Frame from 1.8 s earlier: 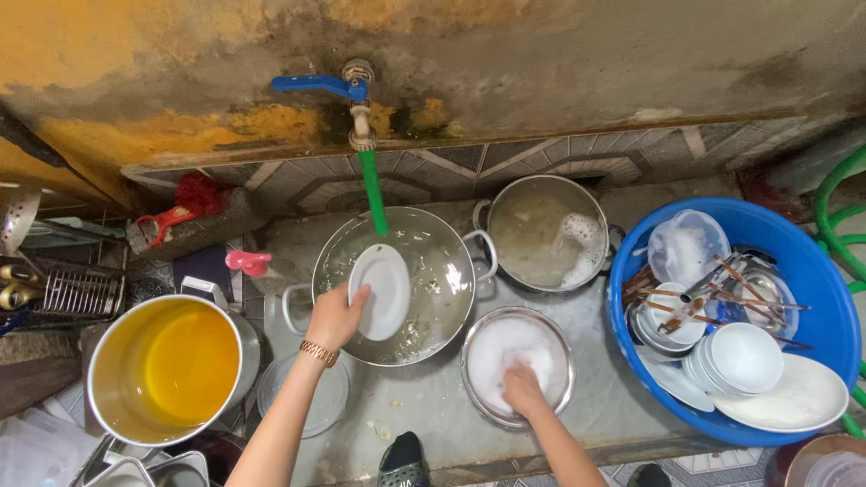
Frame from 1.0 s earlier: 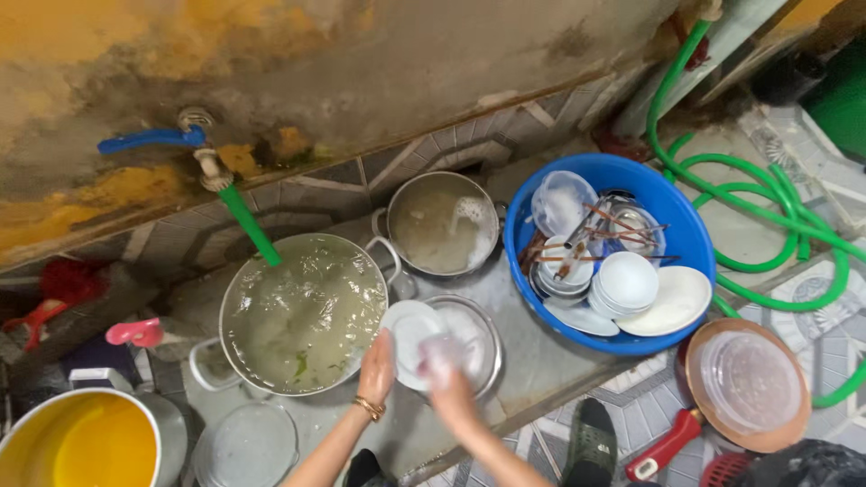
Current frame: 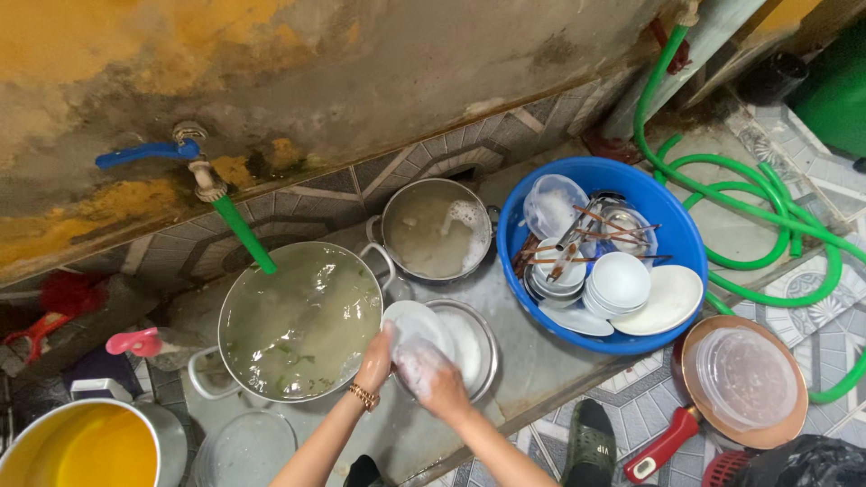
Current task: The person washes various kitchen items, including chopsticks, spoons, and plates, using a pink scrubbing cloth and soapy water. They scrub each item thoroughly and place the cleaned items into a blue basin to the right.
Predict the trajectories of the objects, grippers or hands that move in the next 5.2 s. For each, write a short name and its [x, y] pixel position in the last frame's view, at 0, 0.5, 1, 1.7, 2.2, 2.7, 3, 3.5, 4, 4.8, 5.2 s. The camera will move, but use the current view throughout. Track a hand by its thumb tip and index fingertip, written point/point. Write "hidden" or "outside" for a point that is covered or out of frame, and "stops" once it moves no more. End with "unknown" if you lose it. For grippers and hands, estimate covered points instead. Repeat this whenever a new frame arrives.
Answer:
small white plate: [418, 338] [438, 326] [418, 314] [425, 326] [506, 271] [531, 240] [516, 226] stops
pink scrubbing cloth: [418, 363] [485, 316] [452, 325] [420, 303] [553, 274] [547, 247] [517, 259] [448, 365] [445, 364] [444, 374] [445, 374]
bunch of brown chopsticks: hidden hidden hidden hidden hidden hidden hidden hidden hidden [329, 305] [309, 311]
left hand: [385, 327]/[398, 335] [414, 346]/[419, 331] [401, 349]/[406, 332] [398, 355]/[402, 337] [370, 322]/[371, 300] [296, 347]/[283, 341] [322, 356]/[315, 355] [319, 345]/[312, 341] [302, 357]/[299, 354] [329, 347]/[328, 341] [326, 349]/[312, 348]
right hand: [409, 366]/[409, 349] [464, 318]/[469, 310] [437, 323]/[434, 315] [414, 299]/[414, 288] [540, 268]/[542, 257] [542, 241]/[544, 239] [508, 256]/[510, 249] [441, 358]/[437, 348] [437, 383]/[434, 354] [450, 350]/[440, 352] [453, 349]/[442, 351]

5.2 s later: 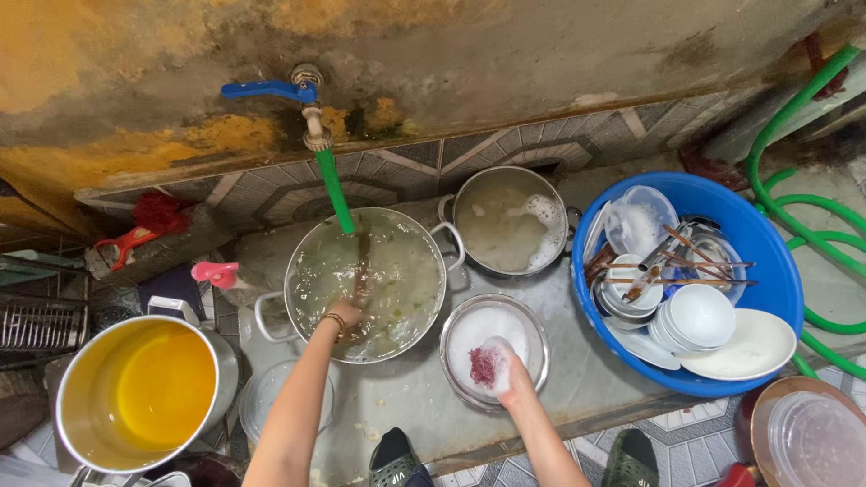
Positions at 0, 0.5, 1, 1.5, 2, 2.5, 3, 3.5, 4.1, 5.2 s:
pink scrubbing cloth: [486, 365] [486, 362] [487, 334] [521, 300] [527, 286] [461, 345] [529, 326] [480, 305] [499, 319] [537, 335]
bunch of brown chopsticks: [361, 275] [341, 295] [399, 313] [441, 351] [446, 330] [470, 375] [471, 339] [469, 317] [507, 298] [591, 262]
left hand: [372, 315]/[357, 311] [354, 310]/[354, 308] [397, 320]/[410, 332] [446, 357]/[455, 362] [445, 339]/[450, 362] [438, 328]/[455, 309] [425, 346]/[418, 343] [447, 344]/[446, 361] [435, 329]/[440, 345] [366, 288]/[358, 277]
right hand: [498, 343]/[487, 342] [500, 339]/[485, 341] [502, 324]/[490, 316] [527, 295]/[526, 281] [521, 281]/[516, 275] [456, 359]/[452, 350] [522, 332]/[513, 317] [481, 306]/[474, 302] [495, 312]/[490, 309] [527, 330]/[528, 324]

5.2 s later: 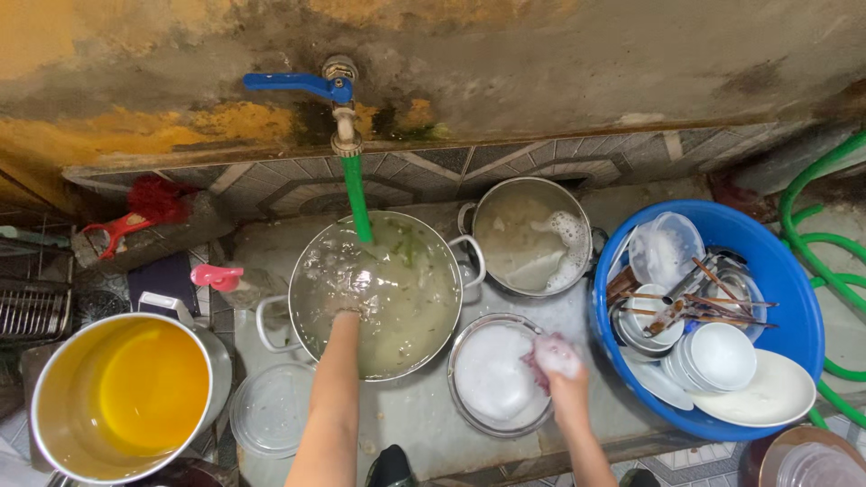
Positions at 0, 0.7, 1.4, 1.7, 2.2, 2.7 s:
pink scrubbing cloth: [551, 358] [466, 343] [507, 299] [479, 319] [478, 324] [473, 341]
metal spoon: hidden [332, 280] [460, 327] [463, 332] [477, 310] [492, 322]
left hand: [367, 285]/[359, 273] [332, 314]/[329, 300] [445, 350]/[446, 367] [462, 345]/[460, 361] [460, 347]/[458, 365] [459, 337]/[457, 350]
right hand: [541, 352]/[542, 345] [474, 329]/[464, 320] [496, 298]/[507, 274] [475, 309]/[478, 301] [476, 319]/[482, 304] [490, 326]/[479, 321]

